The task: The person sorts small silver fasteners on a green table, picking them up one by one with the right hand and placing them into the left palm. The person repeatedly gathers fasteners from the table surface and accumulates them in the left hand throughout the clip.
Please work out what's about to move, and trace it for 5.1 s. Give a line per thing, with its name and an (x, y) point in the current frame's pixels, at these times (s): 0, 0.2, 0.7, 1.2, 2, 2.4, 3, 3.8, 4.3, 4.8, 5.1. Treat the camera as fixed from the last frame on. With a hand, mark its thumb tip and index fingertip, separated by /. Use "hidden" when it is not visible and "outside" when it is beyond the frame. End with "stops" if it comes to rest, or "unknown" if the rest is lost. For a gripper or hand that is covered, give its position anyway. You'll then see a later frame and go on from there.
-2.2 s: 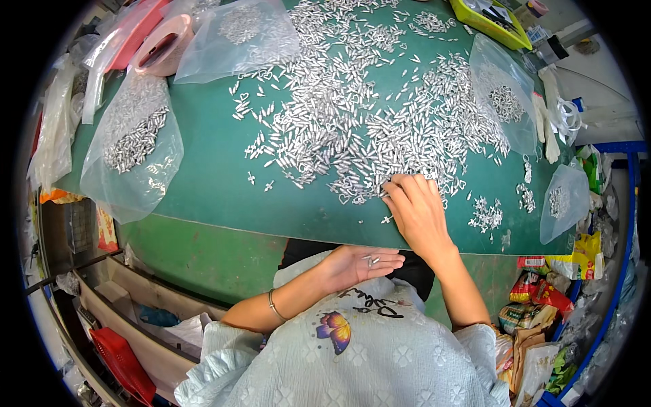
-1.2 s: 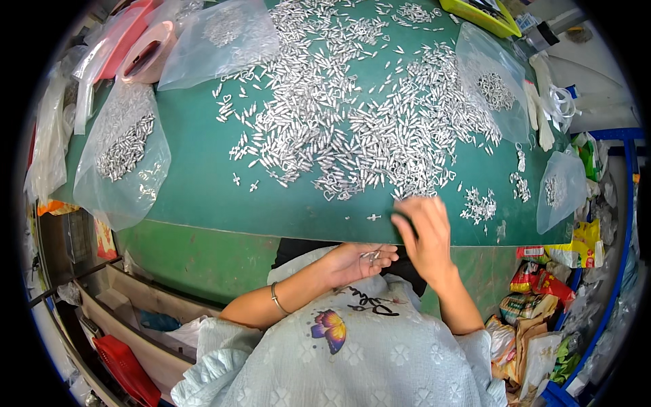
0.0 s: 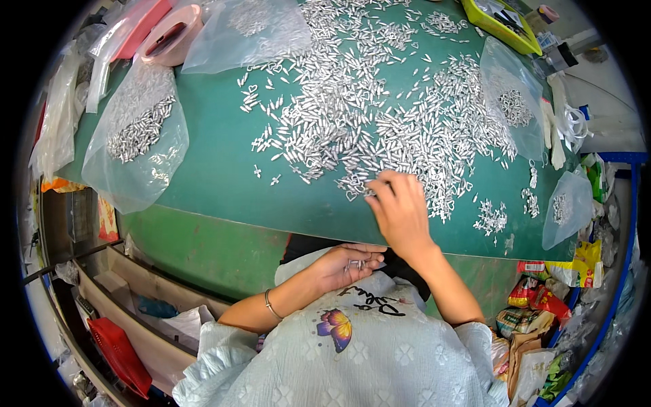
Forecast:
handful of silver fasteners: (355, 266) (351, 262) (352, 265) (348, 262) (355, 255) (358, 255) (355, 252) (354, 253) stops
left hand: (370, 254)/(381, 251) (365, 251)/(377, 246) (364, 252)/(380, 249) (359, 248)/(377, 247) (365, 233)/(390, 249) (362, 224)/(393, 247) (360, 226)/(389, 248) (360, 238)/(376, 247) (363, 234)/(386, 249) (364, 243)/(375, 249) (370, 243)/(386, 249)
right hand: (371, 200)/(374, 183) (398, 183)/(401, 169) (381, 172)/(379, 158) (369, 164)/(370, 137) (380, 195)/(381, 161) (376, 229)/(372, 216) (358, 204)/(359, 185) (377, 245)/(367, 231) (381, 152)/(384, 135) (400, 200)/(400, 185) (396, 203)/(402, 176)

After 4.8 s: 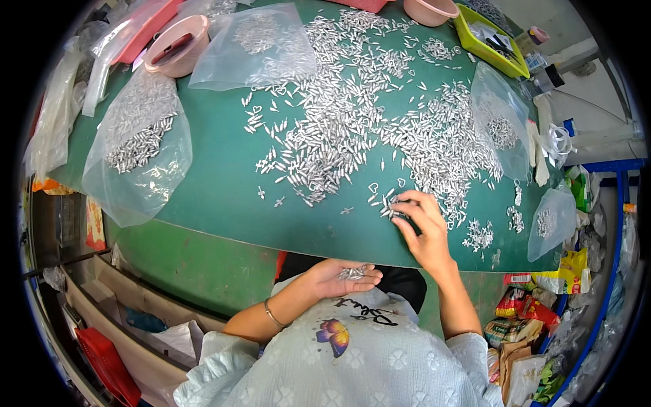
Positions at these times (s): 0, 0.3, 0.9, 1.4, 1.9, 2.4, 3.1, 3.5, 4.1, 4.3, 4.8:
handful of silver fasteners: (352, 274) (352, 274) (355, 275) (355, 274) (354, 275) (348, 271) (355, 272) (357, 273) (213, 235) hidden hidden
left hand: (359, 261)/(370, 267) (365, 261)/(380, 266) (365, 260)/(381, 268) (365, 260)/(382, 268) (363, 261)/(377, 268) (343, 239)/(372, 252) (354, 252)/(378, 263) (358, 254)/(377, 262) (210, 210)/(215, 213) (113, 138)/(122, 126) (352, 143)/(359, 115)
right hand: (394, 221)/(395, 207) (391, 223)/(397, 198) (402, 199)/(408, 193) (406, 201)/(411, 196) (379, 230)/(389, 201) (364, 280)/(359, 264) (370, 240)/(369, 231) (369, 258)/(369, 250) (388, 250)/(386, 246) (390, 245)/(390, 240) (392, 154)/(417, 128)

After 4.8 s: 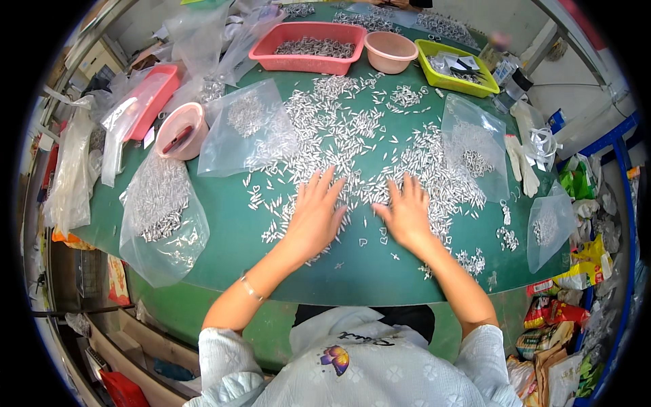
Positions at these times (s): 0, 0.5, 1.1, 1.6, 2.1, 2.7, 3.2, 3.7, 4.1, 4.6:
left hand: (337, 208)/(339, 182) (336, 263)/(358, 236) (372, 323)/(384, 317) (353, 302)/(376, 307) (356, 287)/(385, 298) (350, 289)/(375, 294) (361, 297)/(385, 302) (372, 304)/(391, 306) (367, 305)/(381, 310) (356, 301)/(378, 305)
right hand: (377, 208)/(395, 179) (368, 276)/(360, 251) (361, 256)/(364, 225) (382, 283)/(382, 264) (377, 299)/(372, 286) (367, 303)/(362, 295) (388, 272)/(392, 262) (392, 283)/(393, 279) (378, 257)/(379, 248) (372, 296)/(369, 284)

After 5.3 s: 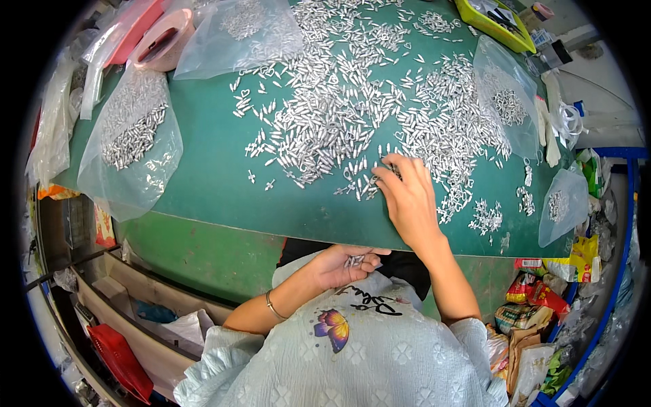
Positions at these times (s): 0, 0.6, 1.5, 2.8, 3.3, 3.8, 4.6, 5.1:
left hand: (369, 247)/(384, 252) (369, 247)/(380, 253) (355, 246)/(374, 252) (365, 246)/(384, 252) (371, 247)/(390, 253) (366, 246)/(386, 251) (355, 241)/(379, 250) (352, 241)/(377, 247)
right hand: (381, 189)/(377, 177) (519, 201)/(523, 198) (367, 254)/(358, 241) (468, 204)/(471, 201) (401, 206)/(406, 191) (379, 238)/(374, 226) (356, 208)/(359, 190) (362, 238)/(358, 223)

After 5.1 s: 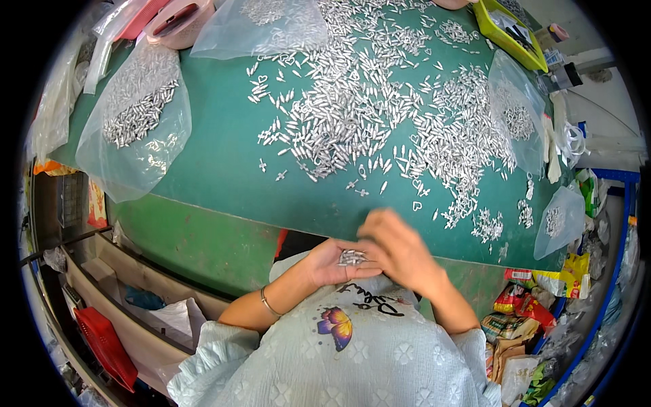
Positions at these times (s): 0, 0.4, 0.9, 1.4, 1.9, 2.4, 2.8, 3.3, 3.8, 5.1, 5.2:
left hand: (357, 238)/(381, 246) (364, 240)/(384, 251) (360, 235)/(386, 250) (360, 239)/(380, 250) (366, 242)/(382, 252) stops
right hand: (370, 236)/(368, 220) (379, 204)/(382, 188) (372, 183)/(368, 170) (371, 227)/(371, 217) (371, 230)/(372, 218) (379, 169)/(384, 157) (389, 163)/(387, 159) (384, 177)/(386, 167) (375, 169)/(376, 162) (384, 167)/(381, 156) (386, 166)/(384, 155)

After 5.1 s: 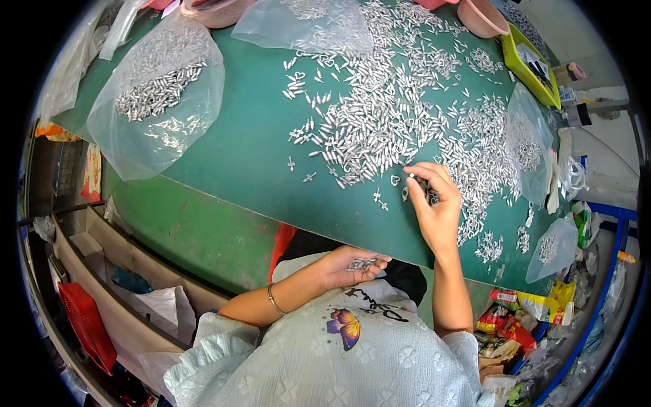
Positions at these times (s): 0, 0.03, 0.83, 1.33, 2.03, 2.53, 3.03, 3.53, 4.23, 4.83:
handful of silver fasteners: (361, 264) (361, 263) (355, 266) (344, 267) (334, 258) (335, 260) (328, 258) (314, 263) (317, 260) (328, 262)
left hand: (378, 251)/(388, 258) (378, 251)/(388, 258) (366, 251)/(383, 260) (352, 249)/(369, 257) (343, 241)/(369, 254) (339, 234)/(371, 242) (325, 232)/(351, 233) (324, 244)/(343, 248) (324, 239)/(339, 255) (337, 245)/(352, 258)
right hand: (407, 183)/(407, 172) (410, 182)/(410, 172) (393, 235)/(397, 228) (401, 177)/(406, 173) (371, 219)/(368, 209) (368, 241)/(363, 235) (350, 251)/(345, 240) (353, 182)/(354, 174) (337, 171)/(335, 165) (379, 184)/(379, 177)

